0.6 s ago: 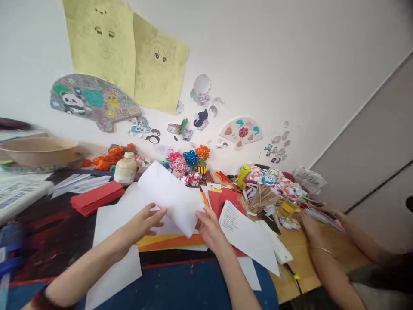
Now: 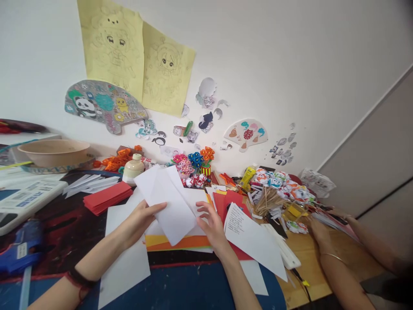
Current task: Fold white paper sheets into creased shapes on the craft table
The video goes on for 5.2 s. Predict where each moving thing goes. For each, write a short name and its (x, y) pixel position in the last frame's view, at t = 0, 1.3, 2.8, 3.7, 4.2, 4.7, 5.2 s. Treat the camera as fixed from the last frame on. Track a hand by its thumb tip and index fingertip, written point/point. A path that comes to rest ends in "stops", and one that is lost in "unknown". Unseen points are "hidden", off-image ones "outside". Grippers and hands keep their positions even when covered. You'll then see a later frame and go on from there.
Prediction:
folded white paper sheet: (165, 203) (170, 231) (171, 236) (174, 244) (170, 246) stops
left hand: (167, 200)/(169, 190) (178, 211)/(175, 196) (167, 204)/(160, 208) (160, 198)/(152, 214) (161, 200)/(148, 217) (167, 206)/(146, 216) (166, 206)/(148, 218)
right hand: (199, 216)/(199, 205) (196, 194)/(194, 203) (195, 197)/(194, 205) (189, 202)/(190, 212) (190, 203)/(190, 214) (191, 201)/(191, 210) (191, 199)/(191, 210)

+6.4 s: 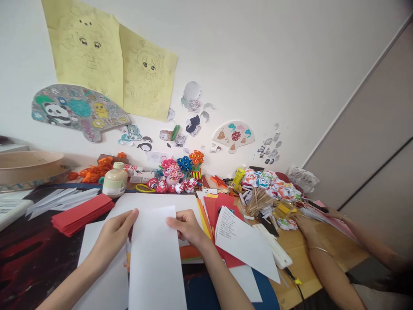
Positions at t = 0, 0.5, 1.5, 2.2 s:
folded white paper sheet: (156, 260) (157, 259) (155, 255) (154, 249)
left hand: (140, 212)/(133, 229) (145, 209)/(138, 234) (148, 218)/(134, 237) (152, 220)/(137, 239)
right hand: (169, 219)/(176, 231) (170, 217)/(178, 229) (175, 210)/(183, 222) (180, 206)/(187, 220)

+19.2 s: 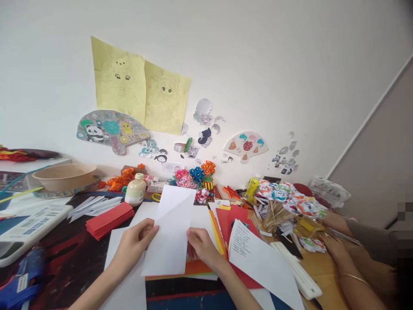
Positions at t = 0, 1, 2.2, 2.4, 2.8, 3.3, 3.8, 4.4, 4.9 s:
folded white paper sheet: (170, 232) (171, 233) (172, 241) (171, 240) (171, 240) (171, 242) (171, 251) (167, 257) (168, 258)
right hand: (188, 229)/(188, 247) (182, 225)/(181, 237) (182, 228)/(184, 239) (182, 227)/(182, 240) (182, 228)/(181, 239) (182, 228)/(182, 240) (180, 232)/(185, 243) (190, 220)/(193, 233) (196, 215)/(198, 229)

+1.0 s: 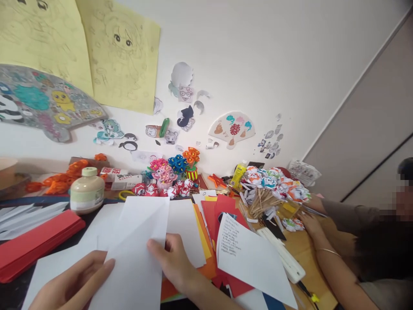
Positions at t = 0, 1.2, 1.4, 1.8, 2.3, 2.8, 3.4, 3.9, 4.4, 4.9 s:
folded white paper sheet: (134, 257) (134, 267) (134, 266) (133, 266) (134, 269) (130, 289) (122, 302) (123, 305) (123, 305) (119, 306)
right hand: (150, 241)/(151, 255) (151, 244)/(155, 258) (151, 244)/(153, 259) (150, 244)/(151, 259) (150, 245)/(153, 260) (145, 257)/(156, 267) (162, 233)/(167, 248) (171, 224)/(175, 242) (171, 225)/(168, 221) (172, 223)/(171, 226)

